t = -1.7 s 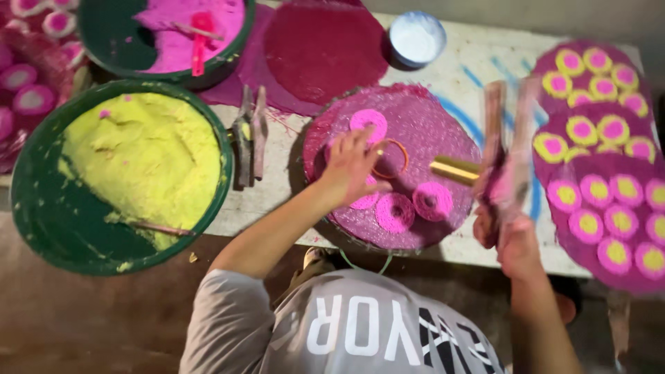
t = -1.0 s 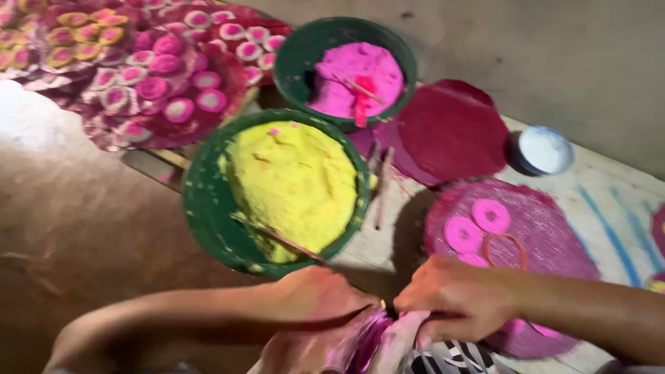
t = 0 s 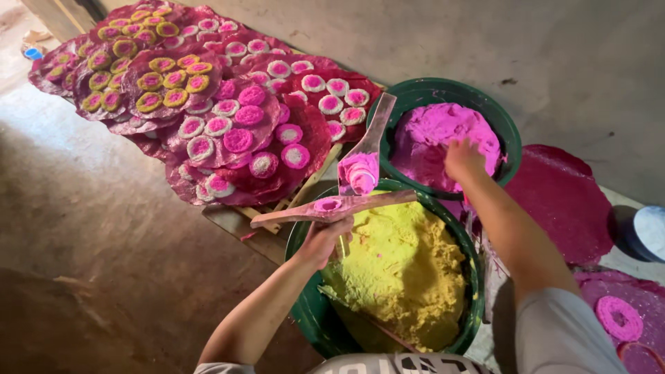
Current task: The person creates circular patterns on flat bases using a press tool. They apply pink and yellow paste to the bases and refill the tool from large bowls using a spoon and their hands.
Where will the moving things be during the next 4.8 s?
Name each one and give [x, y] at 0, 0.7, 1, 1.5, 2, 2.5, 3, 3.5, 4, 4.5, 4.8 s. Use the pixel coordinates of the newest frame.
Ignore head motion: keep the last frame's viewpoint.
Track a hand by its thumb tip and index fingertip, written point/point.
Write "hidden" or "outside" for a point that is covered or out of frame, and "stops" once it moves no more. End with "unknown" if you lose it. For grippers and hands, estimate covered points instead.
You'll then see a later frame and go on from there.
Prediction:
wooden press with brass cylinder: [330, 210] [317, 244] [328, 229] [366, 236] [366, 245] [355, 251] [352, 255] [341, 247] [330, 242] [346, 249] [345, 251]
wooden plunger with white piston: [363, 161] [367, 200] [350, 162] [393, 165] [403, 186] [384, 196] [379, 200] [380, 185] [364, 195] [384, 199] [378, 207]
wooden spatula with pink paste: [443, 172] [414, 191] [389, 238] [418, 202] [462, 208] [453, 214] [453, 217] [412, 248] [372, 250] [371, 246] [372, 257]
left hand: [350, 221]/[350, 217] [332, 264]/[336, 256] [348, 248]/[354, 231] [381, 264]/[385, 248] [381, 269]/[386, 254] [372, 275]/[374, 252] [371, 275]/[372, 250] [349, 222]/[342, 184] [350, 256]/[349, 230] [362, 253]/[355, 228] [362, 256]/[353, 222]
right hand: [450, 155]/[454, 142] [467, 213]/[437, 188] [437, 251]/[410, 234] [457, 249]/[450, 236] [500, 244]/[494, 222] [477, 242]/[475, 221] [470, 243]/[469, 225] [454, 257]/[433, 244] [429, 269]/[417, 252] [401, 258]/[399, 251] [411, 272]/[406, 262]

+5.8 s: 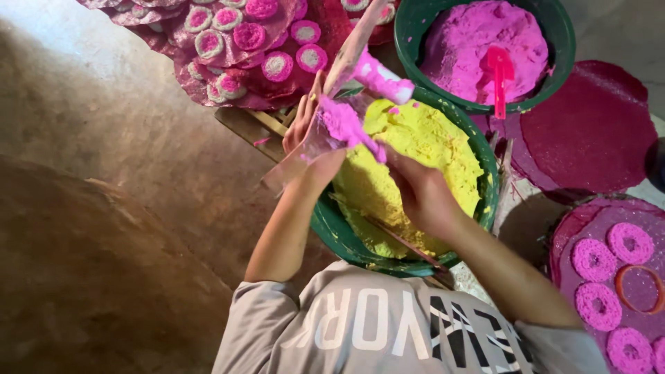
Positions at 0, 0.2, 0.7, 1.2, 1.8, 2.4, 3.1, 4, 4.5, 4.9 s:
wooden press with brass cylinder: [327, 133] [329, 126] [283, 103] [483, 218] [628, 308] outside [648, 258] outside outside outside
wooden plunger with white piston: [351, 60] [346, 54] [299, 38] outside outside outside outside outside outside outside
orange ring mold: [640, 289] [640, 289] [640, 289] [640, 289] [640, 289] [640, 289] [640, 289] [640, 289] [654, 267] outside
wooden spatula with pink paste: [366, 140] [385, 146] [423, 103] [448, 72] stops
left hand: [349, 110]/[331, 84] [344, 130]/[333, 96] [311, 106]/[305, 91] [497, 255]/[514, 224] [663, 340]/outside [639, 182]/[659, 197] [612, 182]/[619, 189] [661, 225]/[652, 211] [598, 280]/[647, 232] [629, 291]/[643, 275]
right hand: [391, 172]/[380, 145] [411, 179]/[399, 159] [452, 148]/[447, 123] outside outside outside outside outside outside outside

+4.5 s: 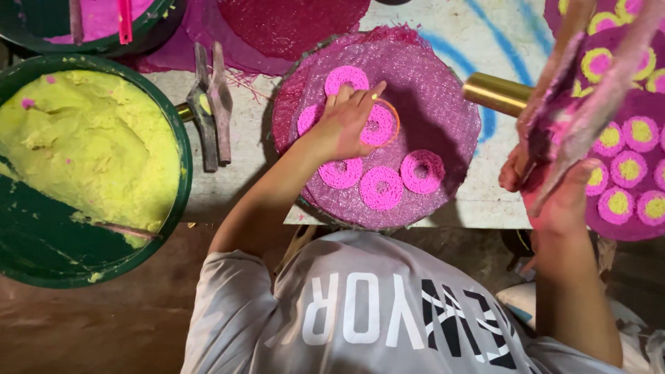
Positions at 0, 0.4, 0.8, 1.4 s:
wooden press with brass cylinder: [530, 109] [563, 120] [454, 119] [401, 111]
wooden plunger with white piston: [592, 114] [620, 129] [501, 123] [417, 91]
orange ring mold: [378, 123] [411, 112] [410, 120] [410, 120]
left hand: [371, 151]/[379, 81] [404, 142]/[409, 119] [403, 86]/[433, 65] [312, 33]/[342, 48]
right hand: [608, 169]/[528, 164] [619, 185]/[539, 173] [524, 154]/[483, 181] [444, 104]/[463, 145]

